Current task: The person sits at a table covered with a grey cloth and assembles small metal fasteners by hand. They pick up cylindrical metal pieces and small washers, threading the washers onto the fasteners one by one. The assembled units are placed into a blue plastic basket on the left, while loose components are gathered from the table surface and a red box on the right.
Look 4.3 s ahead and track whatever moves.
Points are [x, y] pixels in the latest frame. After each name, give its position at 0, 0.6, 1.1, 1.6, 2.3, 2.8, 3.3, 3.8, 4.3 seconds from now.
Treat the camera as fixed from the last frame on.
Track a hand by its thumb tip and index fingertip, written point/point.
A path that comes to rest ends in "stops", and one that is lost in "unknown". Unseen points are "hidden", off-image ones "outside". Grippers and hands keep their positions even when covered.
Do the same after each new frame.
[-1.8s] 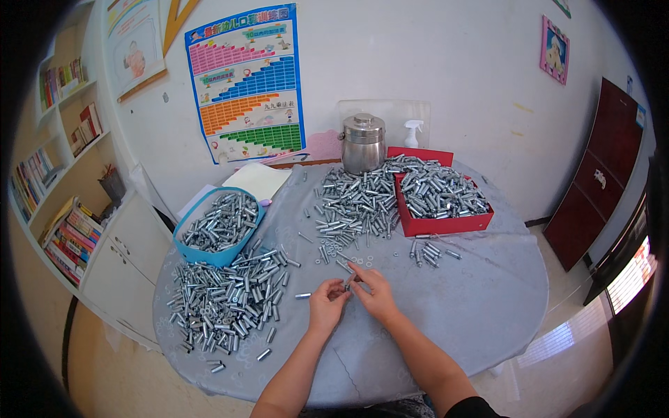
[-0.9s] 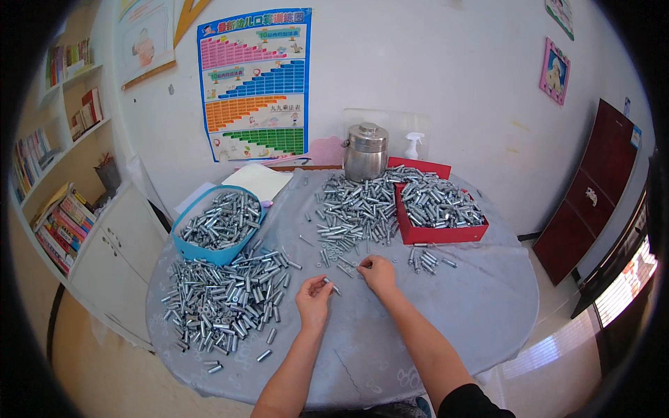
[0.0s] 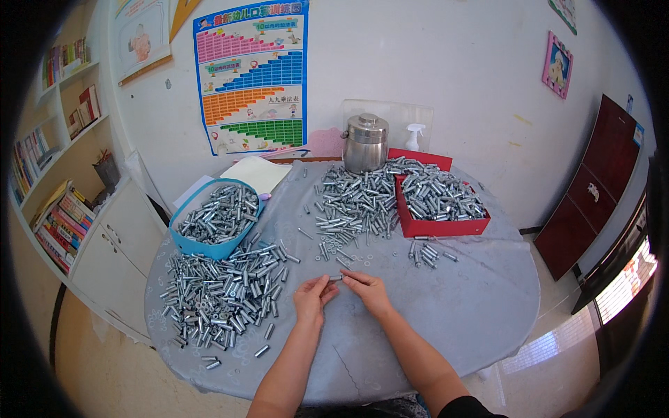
small flat washer: [342, 277] [338, 271] [333, 268] [333, 269] [333, 267] [329, 268] [337, 272] [351, 280] [352, 284]
small hex nut: hidden hidden hidden hidden hidden [334, 254] [348, 269] [356, 280] [355, 284]
right hand: [346, 280]/[342, 271] [351, 260]/[346, 253] [346, 262]/[348, 258] [338, 263]/[337, 262] [336, 260]/[333, 259] [334, 256]/[338, 251] [349, 272]/[348, 264] [358, 284]/[358, 275] [357, 287]/[358, 280]

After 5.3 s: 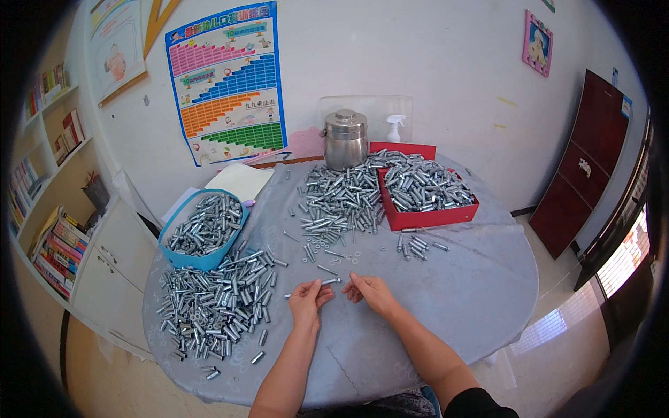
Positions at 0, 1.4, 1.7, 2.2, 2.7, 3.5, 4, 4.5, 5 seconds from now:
silver expansion bolt with sleeve: [330, 281] [400, 243] stops
silver threaded bolt: [327, 270] [327, 270] [325, 268] [341, 272] [343, 272] [342, 265] [326, 287] stops
silver cylindrical sleeve: hidden hidden hidden hidden [309, 229] [325, 286] [319, 292] [325, 284] [323, 284]
left hand: [318, 281]/[317, 283] [314, 276]/[316, 274] [309, 255]/[308, 252] [311, 232]/[313, 224] [304, 234]/[305, 226] [336, 286]/[333, 280] [334, 287]/[330, 283] [326, 281]/[320, 273] [324, 280]/[319, 273]
right hand: [352, 276]/[343, 282] [376, 259]/[375, 250] [332, 271]/[332, 263] [345, 277]/[343, 272] [346, 278]/[341, 270] [343, 266]/[344, 250] [332, 281]/[329, 272] [362, 259]/[363, 254] [354, 264]/[360, 254]

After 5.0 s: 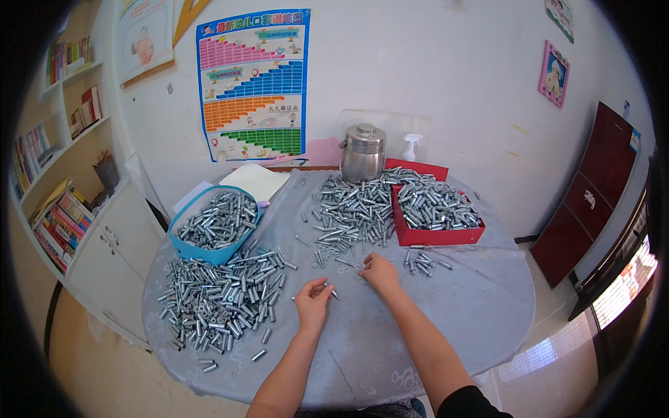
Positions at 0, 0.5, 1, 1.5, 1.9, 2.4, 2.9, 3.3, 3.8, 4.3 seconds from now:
silver threaded bolt: [330, 289] [334, 288] [340, 289] [344, 290] [343, 290] [336, 283] [303, 276] [300, 275] [316, 280] [338, 292]
silver cylindrical sleeve: [330, 289] [333, 288] [337, 289] [343, 290] [342, 290] [336, 283] [305, 277] [301, 278] [317, 281] [337, 292]
small flat washer: [362, 271] [349, 289] [349, 289] [351, 289] [350, 289] [341, 279] [308, 274] [305, 274] [322, 278] [343, 289]
left hand: [331, 286]/[327, 279] [325, 283]/[323, 282] [329, 286]/[328, 288] [334, 287]/[334, 291] [334, 289]/[334, 292] [326, 287]/[329, 287] [296, 284]/[297, 284] [292, 284]/[294, 285] [307, 286]/[310, 288] [327, 295]/[330, 295]
right hand: [360, 274]/[367, 265] [351, 289]/[354, 282] [352, 291]/[355, 283] [359, 286]/[359, 280] [355, 287]/[353, 285] [355, 272]/[350, 267] [307, 229]/[303, 225] [306, 238]/[306, 238] [328, 249]/[327, 245] [351, 288]/[349, 283]

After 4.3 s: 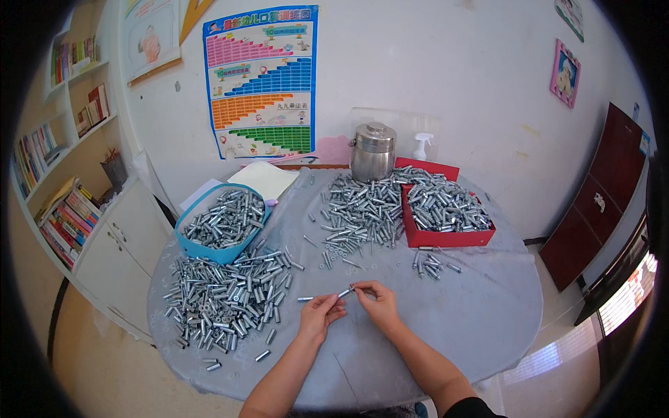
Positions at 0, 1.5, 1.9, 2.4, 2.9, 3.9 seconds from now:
silver threaded bolt: [344, 294] [325, 281] [342, 289] [349, 295] stops
silver cylindrical sleeve: [343, 294] [324, 282] [341, 291] [347, 296] stops
small flat washer: [349, 291] [328, 277] [347, 287] [354, 294] stops
small hex nut: hidden [342, 280] [359, 284] [359, 292] stops
left hand: [333, 296]/[336, 297] [315, 287]/[318, 288] [331, 293]/[333, 293] [338, 296]/[338, 299] stops
right hand: [357, 290]/[356, 285] [342, 284]/[344, 278] [361, 289]/[361, 280] [360, 296]/[360, 290] [360, 299]/[361, 293] [362, 292]/[356, 297]

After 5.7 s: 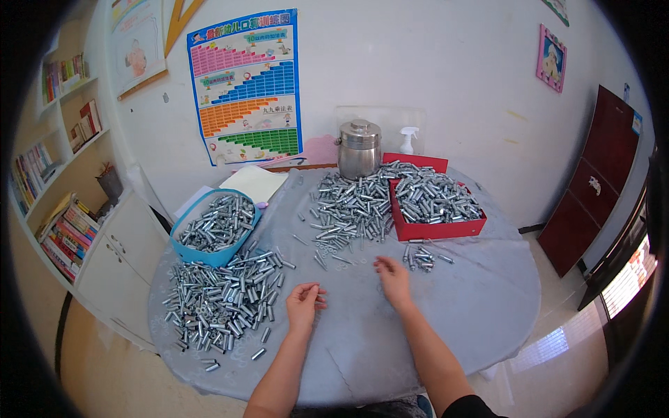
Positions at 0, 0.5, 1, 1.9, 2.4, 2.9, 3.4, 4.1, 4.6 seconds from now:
silver threaded bolt: [341, 259] [344, 268] [381, 274] [418, 270] [418, 269] [415, 269] [415, 269] [402, 266] [401, 267]
handful of silver sleeves and bolts: hidden hidden hidden [361, 239] [356, 231] [343, 243] [352, 252] [358, 253] [353, 267]
left hand: [315, 287]/[318, 285] [322, 254]/[320, 249] [332, 243]/[329, 237] [368, 241]/[367, 235] [361, 232]/[359, 225] [347, 246]/[346, 238] [358, 244]/[356, 237] [367, 249]/[363, 245] [365, 261]/[362, 252]
right hand: [380, 265]/[380, 255] [349, 270]/[349, 267] [384, 283]/[385, 278] [408, 267]/[410, 264] [403, 268]/[406, 263] [401, 267]/[403, 264] [400, 267]/[402, 264] [398, 269]/[398, 267] [397, 269]/[397, 266]

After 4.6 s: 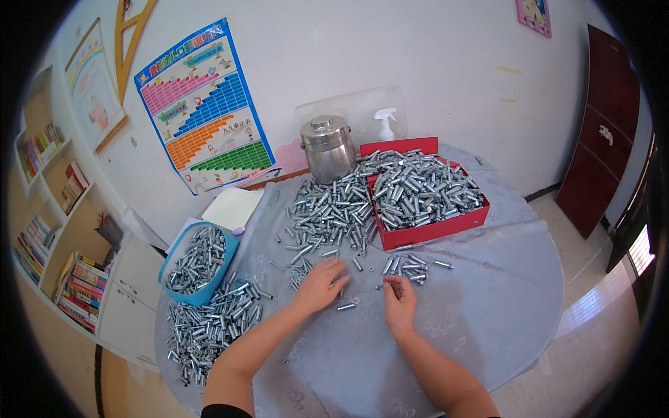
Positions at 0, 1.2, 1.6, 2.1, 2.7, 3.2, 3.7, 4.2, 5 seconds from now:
handful of silver sleeves and bolts: [339, 284] [330, 285] [330, 285] [321, 288] stops
left hand: [346, 281]/[344, 269] [324, 270]/[319, 260] [322, 255]/[315, 249] [319, 282]/[316, 279] [334, 276]/[325, 261] [326, 252]/[323, 241] [326, 255]/[322, 254] [330, 238]/[326, 239] [312, 246]/[305, 233]

